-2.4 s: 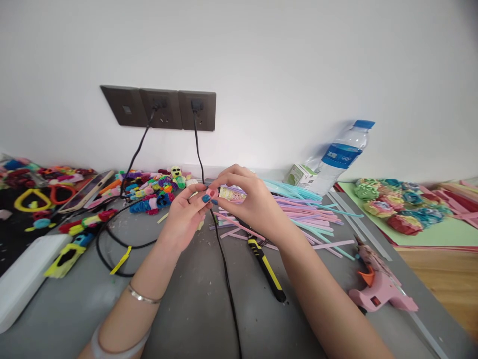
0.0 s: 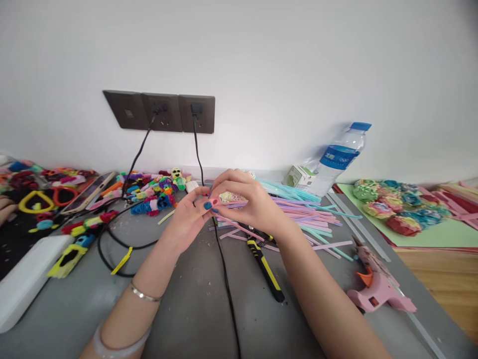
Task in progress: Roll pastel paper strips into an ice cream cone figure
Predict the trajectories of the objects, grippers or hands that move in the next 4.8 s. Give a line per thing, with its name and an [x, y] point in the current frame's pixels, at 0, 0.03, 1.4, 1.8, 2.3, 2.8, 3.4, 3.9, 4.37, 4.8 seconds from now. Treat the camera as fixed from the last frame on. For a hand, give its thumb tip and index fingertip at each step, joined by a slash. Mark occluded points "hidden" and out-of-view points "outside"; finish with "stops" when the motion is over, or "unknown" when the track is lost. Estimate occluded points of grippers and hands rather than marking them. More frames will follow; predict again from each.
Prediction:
left hand: [214, 200]/[210, 191] [214, 200]/[210, 191] [211, 200]/[214, 198] [211, 202]/[211, 202] [210, 204]/[212, 204] [211, 204]/[212, 207] [211, 205]/[209, 212] [211, 202]/[213, 211] [212, 201]/[215, 206] [212, 199]/[215, 206]

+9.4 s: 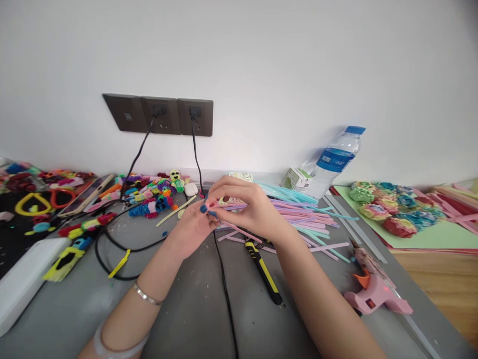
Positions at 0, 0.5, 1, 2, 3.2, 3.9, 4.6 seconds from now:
left hand: [210, 202]/[214, 208] [209, 202]/[214, 206] [208, 202]/[214, 208] [208, 202]/[214, 208] [209, 202]/[213, 207] [212, 202]/[212, 207] [215, 205]/[208, 199]
right hand: [213, 207]/[207, 210] [213, 207]/[209, 211] [213, 207]/[207, 210] [213, 208]/[207, 210] [211, 210]/[209, 208] [216, 209]/[210, 205] [221, 204]/[215, 196]

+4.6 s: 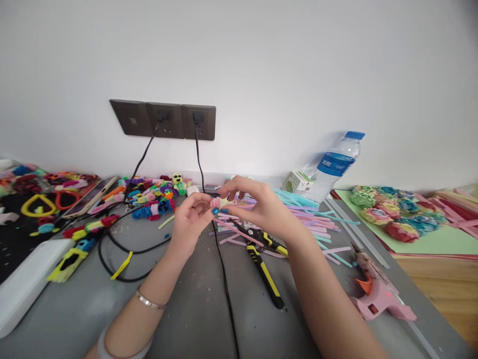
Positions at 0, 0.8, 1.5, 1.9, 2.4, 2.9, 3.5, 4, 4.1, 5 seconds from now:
left hand: [217, 208]/[211, 202] [212, 206]/[208, 198] [212, 206]/[208, 200] [214, 207]/[208, 199] [214, 206]/[206, 198] [216, 208]/[212, 203] [217, 211]/[218, 204] stops
right hand: [223, 207]/[218, 199] [222, 203]/[217, 202] [222, 204]/[213, 203] [219, 203]/[219, 205] [220, 208]/[218, 204] [224, 204]/[218, 203] [221, 206]/[222, 202] [219, 210]/[217, 213] [218, 210]/[217, 215] [217, 210]/[214, 217]

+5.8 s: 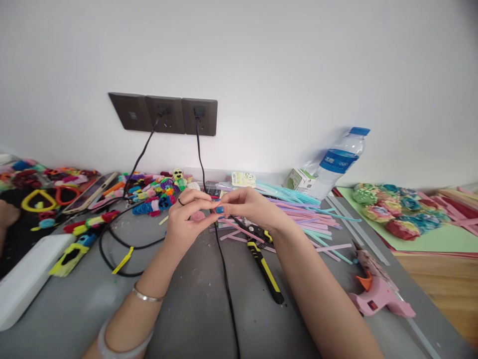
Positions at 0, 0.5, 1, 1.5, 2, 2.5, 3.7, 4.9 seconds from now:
small pink paper swirl top: [216, 207] [214, 207] [222, 200] [230, 187] [229, 190] [224, 195] [205, 192] [202, 244]
yellow paper cone with pink scoop: hidden hidden [197, 221] [198, 204] [215, 206] [219, 208] [203, 202] [203, 199]
pink hot glue gun: [378, 290] [378, 290] [378, 290] [378, 290] [378, 290] [378, 290] [378, 290] [392, 302]
left hand: [221, 211]/[221, 207] [215, 209]/[220, 201] [197, 223]/[202, 209] [198, 197]/[199, 197] [216, 209]/[218, 199] [221, 212]/[222, 203] [207, 199]/[208, 194] [213, 205]/[212, 191]
right hand: [217, 210]/[215, 215] [215, 206]/[211, 203] [222, 195]/[225, 195] [230, 183]/[235, 187] [229, 185]/[235, 188] [225, 186]/[227, 194] [228, 199]/[225, 196] [356, 300]/[349, 298]

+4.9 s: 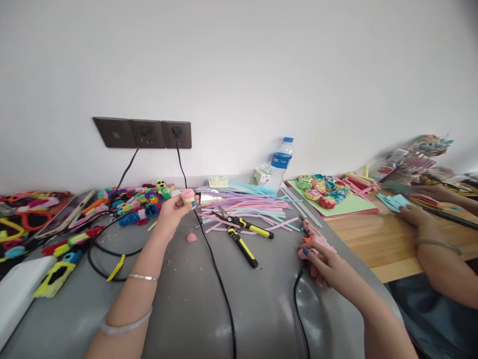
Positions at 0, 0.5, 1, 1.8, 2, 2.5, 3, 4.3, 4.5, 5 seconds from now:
pink hot glue gun: [317, 242] [326, 226] [240, 182] [233, 196] [228, 200] [226, 201] [228, 200] [226, 203] [225, 203] [230, 201]
right hand: [303, 251]/[301, 254] [316, 246]/[327, 244] [238, 207]/[227, 209] [236, 209]/[229, 218] [232, 215]/[232, 226] [229, 218]/[226, 226] [230, 217]/[226, 222] [225, 223]/[228, 229] [225, 223]/[227, 230] [229, 218]/[227, 221]

